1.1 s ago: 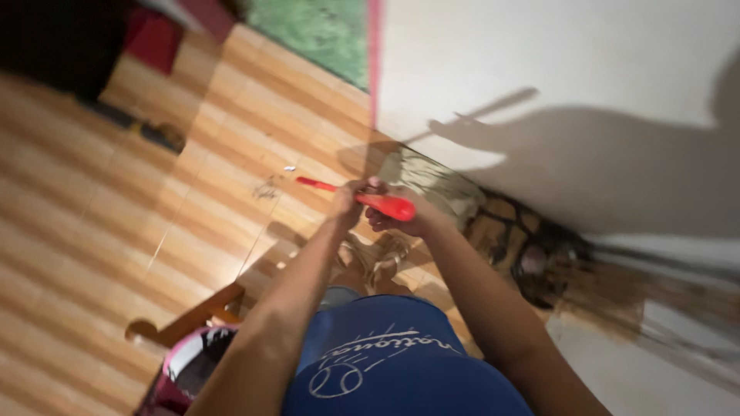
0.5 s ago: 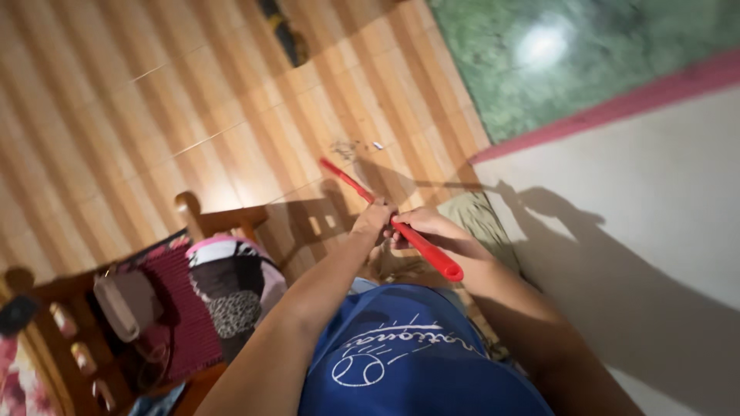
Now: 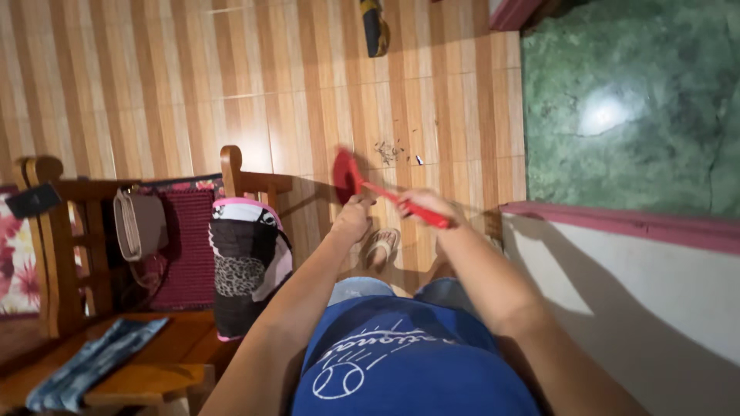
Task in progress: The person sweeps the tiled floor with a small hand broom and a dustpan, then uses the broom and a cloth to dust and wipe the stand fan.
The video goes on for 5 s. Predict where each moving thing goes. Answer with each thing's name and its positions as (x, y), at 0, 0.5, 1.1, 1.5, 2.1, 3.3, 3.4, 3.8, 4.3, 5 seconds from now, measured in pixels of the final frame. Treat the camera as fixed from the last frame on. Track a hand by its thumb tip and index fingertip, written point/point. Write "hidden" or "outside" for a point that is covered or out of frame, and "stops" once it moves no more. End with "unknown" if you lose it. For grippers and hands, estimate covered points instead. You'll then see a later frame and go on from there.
red plastic broom: (382, 192) (493, 148) (495, 161) (413, 134) (285, 44) (490, 42) (498, 16) outside outside outside
red dustpan with black handle: outside outside outside outside outside outside outside outside outside (413, 6)
left hand: (366, 220)/(374, 201) (427, 184)/(433, 170) (512, 169)/(505, 176) (425, 142)/(426, 147) (290, 66)/(287, 60) (435, 72)/(431, 80) (451, 49)/(447, 52) outside outside outside
right hand: (397, 201)/(391, 201) (511, 163)/(506, 162) (504, 165)/(505, 172) (447, 148)/(435, 143) (301, 41)/(298, 45) (514, 65)/(512, 68) (531, 37)/(526, 44) outside outside outside

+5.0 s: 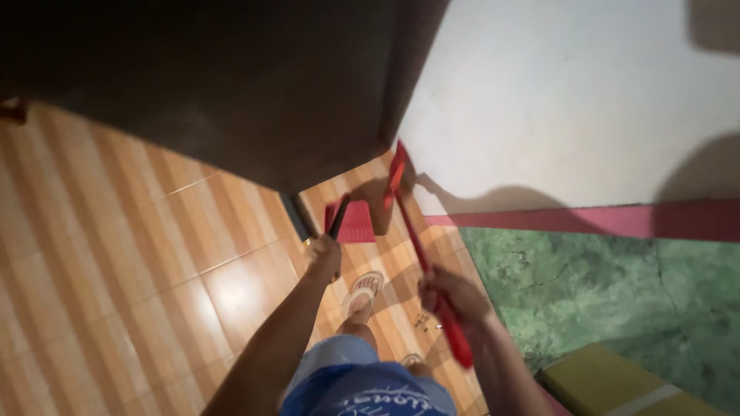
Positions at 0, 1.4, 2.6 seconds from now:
red plastic broom: (416, 245) (450, 365) outside
red dustpan with black handle: (348, 221) (353, 245) (388, 300)
left hand: (335, 245)/(330, 247) (328, 317)/(333, 325) (377, 380)/(381, 390)
right hand: (429, 276)/(426, 274) (466, 403)/(464, 408) outside

